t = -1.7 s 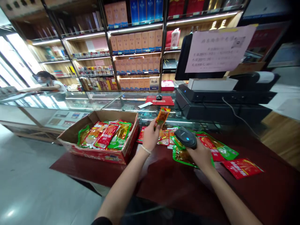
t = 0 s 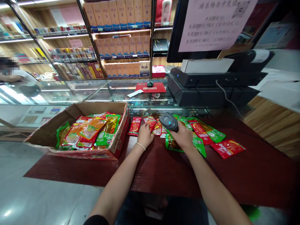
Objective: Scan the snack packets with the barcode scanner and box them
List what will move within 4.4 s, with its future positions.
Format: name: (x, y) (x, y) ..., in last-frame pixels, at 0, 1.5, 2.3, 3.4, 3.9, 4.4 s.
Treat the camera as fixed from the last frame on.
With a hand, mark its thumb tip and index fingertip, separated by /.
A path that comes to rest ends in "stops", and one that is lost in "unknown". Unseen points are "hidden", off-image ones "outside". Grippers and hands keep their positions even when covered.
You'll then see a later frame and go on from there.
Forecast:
gray barcode scanner: (169, 122) (171, 120) (157, 116) (173, 123) (171, 124) (174, 123)
red snack packet: (150, 123) (152, 118) (100, 120) (104, 124) stops
red snack packet: (135, 126) (135, 126) (135, 126) (136, 124) (145, 124) (151, 126)
left hand: (150, 134)/(152, 125) (151, 125)/(149, 119) (99, 121)/(98, 111) (145, 130)/(144, 122) (149, 133)/(148, 126) (148, 130)/(150, 125)
right hand: (169, 128)/(173, 122) (170, 127)/(175, 121) (155, 122)/(162, 117) (171, 129)/(177, 123) stops

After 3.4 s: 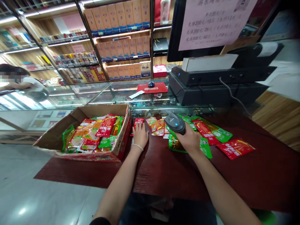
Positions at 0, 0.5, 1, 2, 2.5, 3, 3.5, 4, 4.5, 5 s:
gray barcode scanner: (175, 124) (174, 125) (176, 123) (172, 128) (171, 129) (178, 119) (165, 121) (190, 120) (207, 122) (207, 123)
red snack packet: (138, 126) (148, 126) (153, 127) (145, 124) (146, 124) (144, 110) (93, 126) (91, 123) stops
green snack packet: hidden hidden hidden hidden hidden hidden hidden (178, 131) (187, 126) (170, 123)
left hand: (147, 132)/(146, 124) (152, 134)/(151, 127) (151, 132)/(152, 126) (150, 127)/(148, 126) (151, 127)/(149, 126) (138, 121)/(138, 113) (95, 129)/(99, 122) (154, 126)/(157, 119) (190, 133)/(187, 125) (168, 129)/(168, 125)
right hand: (174, 129)/(180, 123) (173, 131)/(179, 125) (174, 129)/(181, 125) (174, 134)/(176, 127) (175, 135)/(175, 127) (176, 127)/(179, 119) (164, 129)/(169, 120) (189, 128)/(194, 122) (205, 129)/(210, 125) (204, 130)/(209, 127)

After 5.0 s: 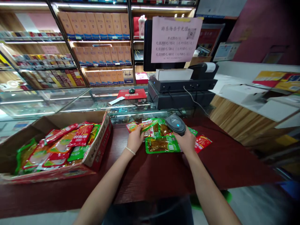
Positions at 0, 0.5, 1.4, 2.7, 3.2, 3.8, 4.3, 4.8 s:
gray barcode scanner: (176, 124) (162, 132) (157, 137) (131, 125) (170, 127) (180, 129) (179, 131) (170, 137)
green snack packet: (147, 126) (141, 130) (134, 125) (64, 130) stops
green snack packet: (161, 145) (161, 145) (161, 145) (161, 145) (161, 145) (164, 143) (142, 129) (138, 124)
left hand: (146, 132)/(145, 129) (139, 133)/(138, 130) (135, 132)/(131, 129) (79, 134)/(84, 128) (152, 137)/(153, 131) (159, 149)/(163, 141) (140, 131)/(142, 127) (140, 128)/(138, 126)
right hand: (174, 131)/(178, 127) (163, 138)/(166, 131) (160, 141)/(161, 134) (132, 131)/(134, 126) (170, 133)/(172, 127) (179, 135)/(183, 128) (177, 137)/(182, 130) (173, 142)/(173, 133)

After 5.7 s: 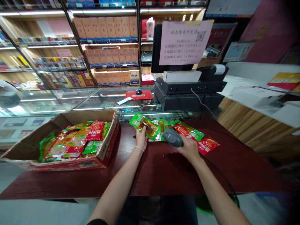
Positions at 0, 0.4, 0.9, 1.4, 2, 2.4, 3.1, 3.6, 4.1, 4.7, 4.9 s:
gray barcode scanner: (173, 137) (164, 126) (143, 126) (159, 124) (162, 127) (160, 129) (156, 134) (153, 136) (155, 133) (139, 125) (132, 129)
green snack packet: (144, 126) (131, 106) (86, 129) (81, 133) (81, 133) (81, 133) (81, 133) (81, 133) (81, 133) hidden hidden
small red-edged orange snack packet: (139, 128) (139, 128) (139, 128) (139, 128) (139, 127) (143, 129) (138, 125) (142, 128) (139, 129) (86, 125) (79, 131)
left hand: (147, 126)/(144, 125) (126, 118)/(123, 113) (84, 139)/(88, 135) (135, 131)/(138, 127) (147, 134)/(144, 133) (142, 134)/(140, 134) (136, 131)/(134, 127) (140, 132)/(138, 127) (137, 130)/(134, 129) (77, 132)/(81, 128) (90, 141)/(91, 136)
right hand: (178, 142)/(176, 135) (164, 131)/(167, 125) (143, 133)/(146, 125) (160, 130)/(163, 125) (162, 132)/(165, 127) (161, 134)/(163, 128) (159, 138)/(159, 132) (157, 139)/(156, 134) (157, 138)/(158, 131) (140, 133)/(142, 124) (134, 136)/(135, 128)

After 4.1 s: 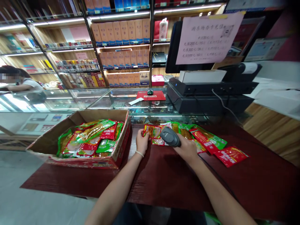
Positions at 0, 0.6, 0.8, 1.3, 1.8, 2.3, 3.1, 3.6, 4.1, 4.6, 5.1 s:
gray barcode scanner: (170, 137) (155, 127) (146, 131) (170, 127) (177, 130) (174, 127) (171, 135) (170, 135) (174, 131) (159, 127) (154, 128)
small red-edged orange snack packet: (151, 131) (100, 124) (94, 129) (95, 129) (95, 129) (95, 129) (95, 129) (95, 129) (95, 129) hidden hidden
small red-edged orange snack packet: (157, 140) (157, 140) (157, 140) (157, 140) (159, 136) (155, 132) (150, 127) (152, 126) (156, 128) (107, 118) (92, 128)
left hand: (150, 132)/(146, 131) (93, 131)/(97, 127) (104, 140)/(105, 135) (139, 138)/(144, 132) (168, 147)/(163, 134) (154, 134)/(155, 132) (154, 133)/(152, 130) (155, 134)/(154, 131) (156, 133)/(156, 132) (99, 131)/(103, 120) (100, 135)/(102, 130)
right hand: (172, 142)/(173, 135) (155, 136)/(157, 126) (149, 138)/(150, 129) (171, 134)/(174, 127) (179, 136)/(181, 131) (176, 133)/(179, 127) (172, 141)/(175, 135) (171, 141)/(174, 137) (175, 137)/(178, 132) (159, 133)/(164, 126) (154, 135)/(158, 128)

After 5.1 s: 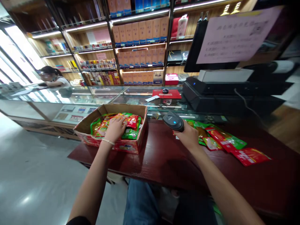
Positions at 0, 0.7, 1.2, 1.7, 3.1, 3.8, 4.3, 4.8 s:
gray barcode scanner: (173, 121) (259, 145) (272, 149) (223, 123) (199, 130) (168, 123) (213, 136) outside
red snack packet: (220, 139) (220, 139) (219, 141) (181, 124) (177, 110) (120, 118) (129, 120) (129, 120)
red snack packet: (251, 156) (251, 156) (251, 156) (251, 156) (251, 156) (251, 156) (251, 156) (260, 156)
left hand: (127, 123)/(127, 120) (212, 142)/(216, 137) (224, 146)/(227, 142) (183, 122)/(182, 123) (177, 118)/(178, 113) (130, 125)/(130, 121) (183, 126)/(186, 121) (269, 171)/(264, 153)
right hand: (174, 127)/(177, 122) (256, 152)/(263, 148) (270, 156)/(276, 153) (221, 130)/(226, 127) (203, 135)/(202, 128) (170, 129)/(172, 123) (214, 143)/(217, 138) outside

